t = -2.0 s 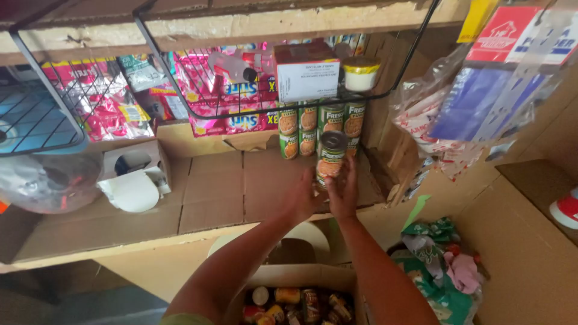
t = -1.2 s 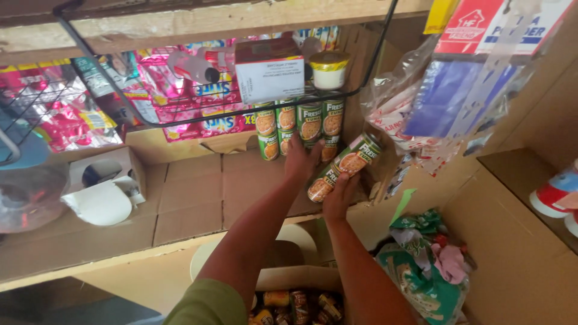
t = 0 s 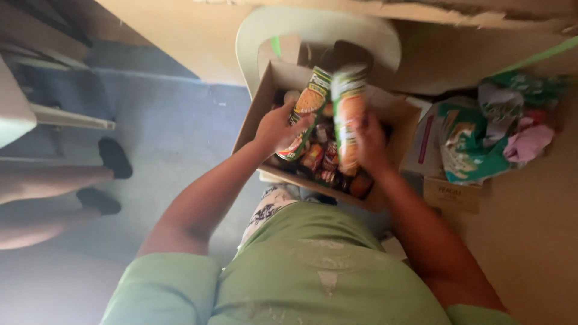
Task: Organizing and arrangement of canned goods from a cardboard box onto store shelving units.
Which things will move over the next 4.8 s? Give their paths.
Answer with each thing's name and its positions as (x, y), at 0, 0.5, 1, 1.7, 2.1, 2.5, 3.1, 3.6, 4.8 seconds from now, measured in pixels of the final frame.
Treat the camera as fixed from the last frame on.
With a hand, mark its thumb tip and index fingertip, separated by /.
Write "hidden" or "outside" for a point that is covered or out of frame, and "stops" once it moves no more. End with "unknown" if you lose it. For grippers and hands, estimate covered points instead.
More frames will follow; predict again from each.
stack of two green Fresca tuna cans: (349, 117) (325, 144) (319, 149) hidden hidden hidden hidden hidden hidden
stack of two green Fresca tuna cans: (304, 113) (283, 130) hidden hidden hidden hidden hidden hidden hidden
stack of two green Fresca tuna cans: outside outside outside outside outside outside outside outside (475, 68)
stack of two green Fresca tuna cans: outside outside outside outside outside outside outside outside (399, 57)
left hand: (312, 121)/(301, 108) (292, 128)/(272, 130) (282, 141)/(278, 140) outside outside outside outside outside (419, 55)/(404, 47)
right hand: (359, 119)/(355, 107) (322, 135)/(327, 132) (314, 154)/(322, 147) outside outside outside outside outside (461, 94)/(468, 62)

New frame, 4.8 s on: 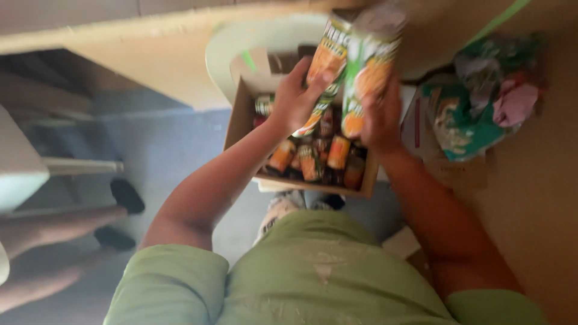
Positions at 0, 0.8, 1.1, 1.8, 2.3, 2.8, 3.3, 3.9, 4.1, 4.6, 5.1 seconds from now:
stack of two green Fresca tuna cans: (370, 77) (344, 150) (339, 140) hidden hidden hidden hidden hidden hidden hidden hidden
stack of two green Fresca tuna cans: (323, 77) (317, 154) (313, 146) hidden hidden hidden hidden hidden hidden hidden hidden
stack of two green Fresca tuna cans: outside outside outside outside outside outside outside outside outside outside (366, 29)
stack of two green Fresca tuna cans: outside outside outside outside outside outside outside outside outside outside (267, 33)
left hand: (330, 74)/(324, 68) (323, 128)/(311, 134) (333, 148)/(321, 141) outside outside outside outside outside outside outside (274, 50)/(267, 37)
right hand: (372, 99)/(376, 69) (345, 142)/(354, 140) (338, 152)/(343, 142) outside outside outside outside outside outside outside (382, 45)/(368, 27)

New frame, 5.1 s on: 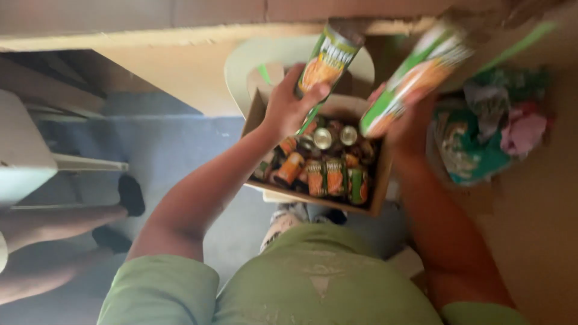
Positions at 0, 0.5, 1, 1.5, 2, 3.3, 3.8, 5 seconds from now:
stack of two green Fresca tuna cans: (415, 79) (362, 170) (353, 171) hidden hidden hidden hidden hidden
stack of two green Fresca tuna cans: (322, 74) (338, 162) (306, 169) hidden hidden hidden hidden hidden
stack of two green Fresca tuna cans: outside outside outside outside outside outside outside (345, 160)
left hand: (325, 89)/(315, 72) (349, 154)/(329, 150) (319, 156)/(305, 152) (299, 162)/(293, 150) (372, 83)/(377, 68) outside (445, 26)/outside (336, 182)/(328, 149)
right hand: (431, 98)/(414, 75) (373, 159)/(360, 160) (341, 162)/(345, 157) (313, 170)/(318, 152) (381, 69)/(380, 52) outside (453, 12)/outside (335, 190)/(338, 175)

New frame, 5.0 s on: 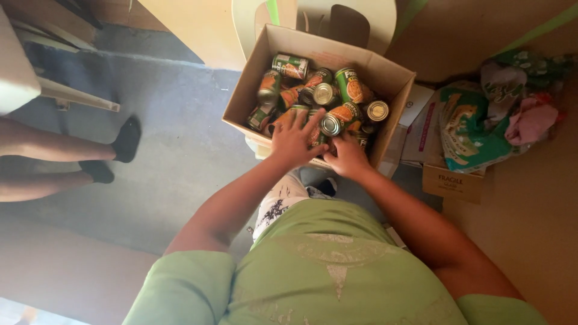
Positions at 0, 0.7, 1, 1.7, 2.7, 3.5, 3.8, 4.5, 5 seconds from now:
left hand: (326, 145)/(322, 107) (326, 132)/(326, 100) (321, 129)/(330, 104) (288, 95)/(285, 85) (311, 135)/(317, 111) (363, 108)/(376, 86) (346, 115)/(348, 93) (363, 106)/(356, 90) (347, 97)/(344, 88)
right hand: (324, 154)/(329, 138) (339, 132)/(349, 122) (334, 136)/(344, 111) (338, 152)/(342, 127) (357, 140)/(367, 123) (359, 141)/(366, 107) (363, 149)/(365, 114) (369, 146)/(365, 106) (367, 146)/(359, 115)

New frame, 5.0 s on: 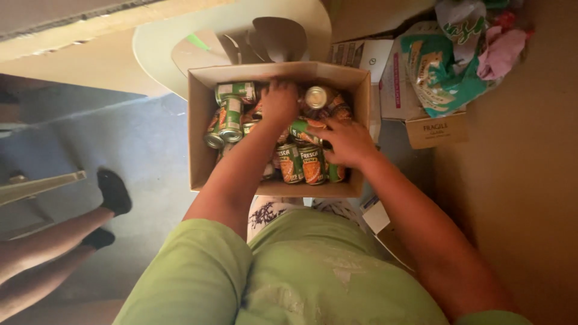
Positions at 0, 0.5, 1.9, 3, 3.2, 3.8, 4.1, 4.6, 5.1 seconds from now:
green Fresca tuna can: hidden hidden hidden hidden hidden (265, 160) (270, 158) (154, 14) outside
green Fresca tuna can: hidden hidden hidden hidden hidden hidden hidden (338, 26) outside
left hand: (297, 104)/(291, 95) (281, 123)/(275, 115) (330, 113)/(334, 96) (300, 96)/(299, 85) (287, 104)/(286, 89) (269, 137)/(252, 114) (270, 177)/(258, 145) (182, 72)/outside outside
right hand: (329, 154)/(310, 126) (294, 179)/(282, 169) (312, 164)/(318, 139) (312, 133)/(321, 106) (318, 137)/(326, 116) (337, 151)/(344, 143) (334, 165)/(345, 148) (356, 108)/outside outside

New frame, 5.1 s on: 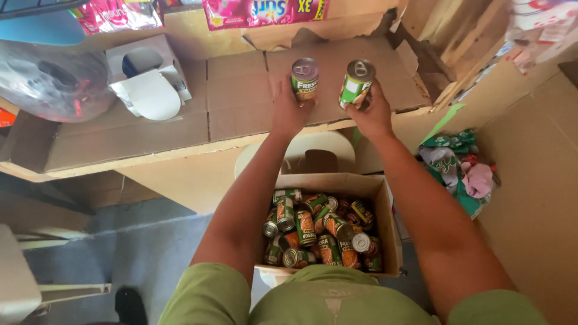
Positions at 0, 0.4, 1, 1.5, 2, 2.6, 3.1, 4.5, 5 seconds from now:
green Fresca tuna can: (304, 81) (309, 79) (316, 77) (319, 76) (327, 69) (329, 64) (341, 82) hidden hidden
green Fresca tuna can: (357, 85) (354, 80) (362, 72) (360, 77) (360, 73) (355, 66) (364, 83) hidden hidden
green Fresca tuna can: (305, 227) (305, 227) (305, 227) (305, 227) (305, 227) (305, 227) (305, 227) (341, 199) (339, 182)
green Fresca tuna can: (299, 258) (299, 258) (299, 258) (299, 258) (299, 258) (299, 258) (299, 258) (292, 221) (313, 190)
left hand: (314, 96)/(296, 70) (312, 101)/(294, 60) (329, 98)/(301, 71) (324, 96)/(309, 71) (327, 91)/(315, 64) (325, 86)/(318, 69) (328, 92)/(314, 69) (295, 226)/(277, 212) (318, 204)/(313, 180)
right hand: (346, 106)/(361, 73) (334, 104)/(353, 76) (354, 95)/(385, 57) (342, 99)/(360, 71) (353, 97)/(357, 73) (350, 91)/(357, 71) (368, 102)/(391, 78) (359, 200)/(349, 186) (351, 202)/(345, 181)

